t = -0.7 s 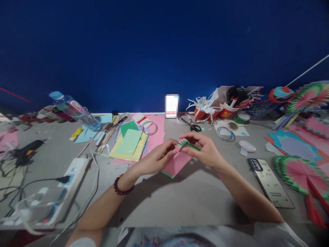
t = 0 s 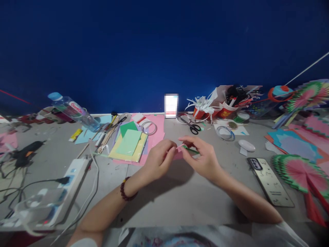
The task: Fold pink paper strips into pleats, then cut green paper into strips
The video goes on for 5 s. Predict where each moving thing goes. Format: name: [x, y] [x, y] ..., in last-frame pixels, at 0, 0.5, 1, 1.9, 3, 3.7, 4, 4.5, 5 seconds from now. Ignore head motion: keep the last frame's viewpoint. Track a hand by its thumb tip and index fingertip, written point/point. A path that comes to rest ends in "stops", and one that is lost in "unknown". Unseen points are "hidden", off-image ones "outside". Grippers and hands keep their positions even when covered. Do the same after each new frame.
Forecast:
pink pleated paper with green edges: [179, 152] [176, 167] [176, 169] [178, 172] [177, 171] [177, 169] [177, 167] [175, 168] [177, 171]
left hand: [175, 148]/[176, 154] [168, 152]/[172, 155] [170, 151]/[173, 158] [172, 152]/[175, 161] [176, 152]/[181, 154] [177, 153]/[183, 153] [178, 154]/[185, 153] [177, 152]/[182, 155] [180, 155]/[185, 157]
right hand: [183, 148]/[178, 141] [180, 156]/[179, 155] [177, 159]/[177, 158] [176, 160]/[174, 152] [179, 152]/[183, 149] [181, 149]/[181, 148] [183, 146]/[184, 146] [182, 146]/[183, 146] [182, 149]/[182, 150]

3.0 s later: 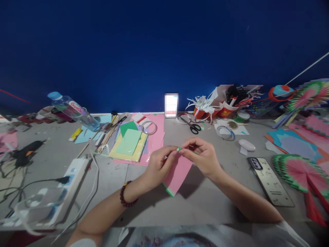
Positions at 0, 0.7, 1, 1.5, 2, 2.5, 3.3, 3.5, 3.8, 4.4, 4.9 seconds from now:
pink pleated paper with green edges: [177, 171] [177, 168] [177, 166] [175, 167] [177, 170] [179, 167] [180, 162] [179, 162] [178, 162] [181, 158] [182, 161]
left hand: [176, 152]/[181, 154] [178, 153]/[183, 152] [178, 154]/[185, 153] [177, 152]/[182, 154] [180, 154]/[185, 156] [179, 154]/[173, 165] [180, 153]/[177, 163] [179, 153]/[174, 164] [177, 154]/[174, 163] [178, 153]/[173, 163] [179, 155]/[170, 166]
right hand: [179, 151]/[183, 148] [181, 149]/[181, 148] [184, 146]/[184, 146] [182, 146]/[183, 145] [182, 149]/[182, 150] [184, 144]/[184, 147] stops

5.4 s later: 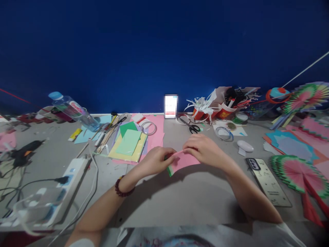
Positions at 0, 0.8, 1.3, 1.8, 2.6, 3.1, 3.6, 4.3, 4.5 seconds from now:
pink pleated paper with green edges: [183, 161] [183, 150] [186, 151] [185, 157] [174, 143] [176, 142] [178, 144] [177, 151] [179, 154]
left hand: [180, 157]/[175, 164] [176, 149]/[177, 148] [175, 153]/[176, 152] [179, 158]/[178, 155] [162, 133]/[158, 139] [162, 130]/[159, 136] [162, 136]/[157, 136] [164, 146]/[174, 145] [162, 151]/[178, 145]
right hand: [184, 148]/[184, 153] [192, 140]/[191, 145] [193, 140]/[192, 145] [182, 148]/[181, 154] [189, 139]/[185, 140] [189, 136]/[188, 140] [196, 139]/[187, 137] [197, 146]/[186, 145] [201, 148]/[188, 147]

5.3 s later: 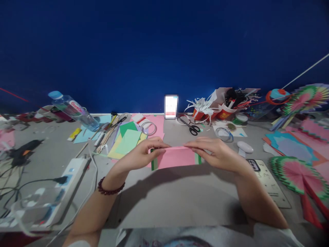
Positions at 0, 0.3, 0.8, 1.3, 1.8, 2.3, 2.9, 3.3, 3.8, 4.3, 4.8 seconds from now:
pink pleated paper with green edges: [176, 156] [178, 146] [176, 145] [162, 137] [174, 134] [176, 148] [175, 140] stops
left hand: [167, 150]/[173, 150] [163, 145]/[171, 145] [161, 140]/[161, 136] [176, 144]/[174, 153] [169, 151]/[166, 156] [167, 149]/[165, 154] [165, 141]/[166, 143] [168, 149]/[169, 149] [170, 160]/[171, 152] [172, 160]/[173, 147] [177, 161]/[177, 148]
right hand: [194, 149]/[183, 146] [196, 141]/[188, 142] [191, 138]/[189, 137] [177, 154]/[172, 154] [178, 146]/[174, 138] [186, 140]/[180, 142] [185, 138]/[183, 139] [186, 146]/[183, 145] [190, 154]/[184, 147] [187, 157]/[182, 147] [186, 156]/[178, 148]

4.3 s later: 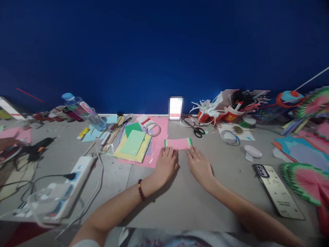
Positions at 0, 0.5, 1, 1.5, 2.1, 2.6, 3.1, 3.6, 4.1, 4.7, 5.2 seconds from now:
left hand: [175, 161]/[177, 149] [180, 163]/[181, 150] [174, 161]/[175, 156] [170, 151]/[172, 150] [169, 148]/[171, 148] [169, 145]/[173, 146] [171, 147]/[171, 146] [168, 147]/[170, 147] [167, 146]/[168, 148] [166, 146]/[168, 148] [165, 146]/[166, 150]
right hand: [192, 159]/[187, 149] [190, 159]/[182, 149] [191, 158]/[185, 151] [188, 149]/[186, 148] [189, 145]/[185, 145] [188, 142]/[187, 143] [189, 142]/[187, 143] [190, 144]/[188, 145] [190, 144]/[189, 145] [194, 146]/[189, 147] [194, 150]/[188, 149]

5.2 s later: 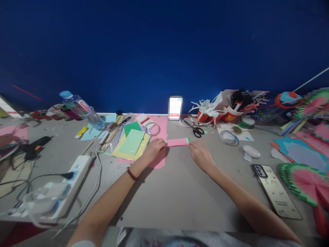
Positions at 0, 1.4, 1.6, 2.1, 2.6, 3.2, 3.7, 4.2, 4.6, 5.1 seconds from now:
pink pleated paper with green edges: [178, 142] [176, 142] [176, 142] [176, 142] [177, 142] [177, 142] [178, 142] [176, 142] [179, 151] [177, 153]
left hand: [165, 146]/[165, 149] [171, 158]/[171, 151] [175, 157]/[173, 145] [176, 158]/[174, 146] [170, 154]/[174, 146] [166, 145]/[168, 145] [168, 146]/[169, 145] [169, 142]/[169, 143] [178, 153]/[179, 152] [174, 155]/[178, 156]
right hand: [193, 150]/[187, 148] [190, 155]/[183, 146] [189, 154]/[183, 146] [188, 154]/[180, 145] [191, 153]/[184, 146] [188, 144]/[185, 143] [188, 143]/[187, 142] [187, 144]/[185, 144] [182, 154]/[177, 150] [181, 156]/[175, 151]

